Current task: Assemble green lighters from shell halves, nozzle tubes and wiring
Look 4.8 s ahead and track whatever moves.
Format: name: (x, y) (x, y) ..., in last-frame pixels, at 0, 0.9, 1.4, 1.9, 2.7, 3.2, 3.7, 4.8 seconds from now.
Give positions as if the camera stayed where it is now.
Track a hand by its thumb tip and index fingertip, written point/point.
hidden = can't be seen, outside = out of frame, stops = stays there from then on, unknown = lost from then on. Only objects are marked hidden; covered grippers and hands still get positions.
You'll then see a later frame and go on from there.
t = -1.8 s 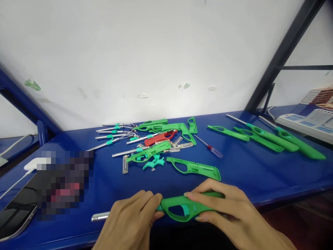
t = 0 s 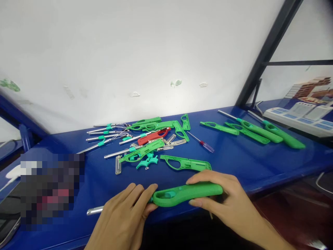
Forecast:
green lighter with metal nozzle: (159, 198) (158, 206) (159, 204) (160, 203) (160, 204) (156, 198) (146, 191) (144, 193)
left hand: (151, 203)/(158, 186) (160, 209)/(160, 196) (159, 211)/(159, 197) (162, 209)/(159, 195) (157, 211)/(165, 191) (152, 202)/(163, 186) (158, 201)/(154, 175) (154, 195)/(157, 176)
right hand: (186, 200)/(187, 187) (193, 198)/(195, 205) (194, 197)/(197, 204) (198, 201)/(192, 196) (192, 204)/(189, 197) (193, 197)/(185, 193) (202, 168)/(200, 171) (152, 164)/(151, 161)

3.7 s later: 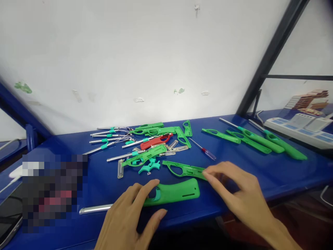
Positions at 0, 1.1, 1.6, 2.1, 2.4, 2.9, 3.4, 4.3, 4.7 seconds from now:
green lighter with metal nozzle: (148, 197) (146, 199) (145, 199) (145, 199) (146, 199) (146, 199) (145, 199) (137, 194) (137, 195)
left hand: (160, 207)/(157, 180) (156, 202)/(159, 182) (156, 202)/(159, 181) (156, 202)/(159, 182) (156, 202)/(158, 182) (156, 203)/(159, 182) (156, 202)/(159, 181) (146, 196)/(144, 175) (150, 196)/(148, 175)
right hand: (204, 176)/(203, 178) (154, 170)/(153, 167) (149, 164)/(146, 166) (154, 160)/(150, 164) (143, 165)/(144, 167) (148, 159)/(144, 166) (177, 156)/(181, 164) (184, 184)/(184, 183) (184, 178)/(186, 182)

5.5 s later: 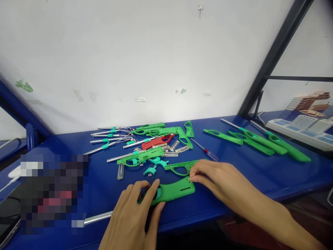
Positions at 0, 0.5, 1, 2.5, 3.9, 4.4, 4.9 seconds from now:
small screwdriver with red and purple handle: (205, 151) (205, 151) (205, 151) (214, 163) (190, 164) (193, 159) (196, 162)
right hand: (189, 176)/(193, 182) (189, 175)/(192, 181) (188, 178)/(189, 183) (214, 146)/(217, 157) (189, 161)/(180, 148) (193, 156)/(184, 138) (196, 155)/(188, 142)

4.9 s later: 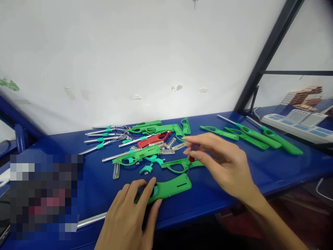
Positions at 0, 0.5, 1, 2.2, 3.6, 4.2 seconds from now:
right hand: (191, 152)/(182, 139) (188, 163)/(176, 148) (190, 157)/(178, 135) (192, 159)/(182, 147) (194, 159)/(185, 154) (198, 159)/(183, 152)

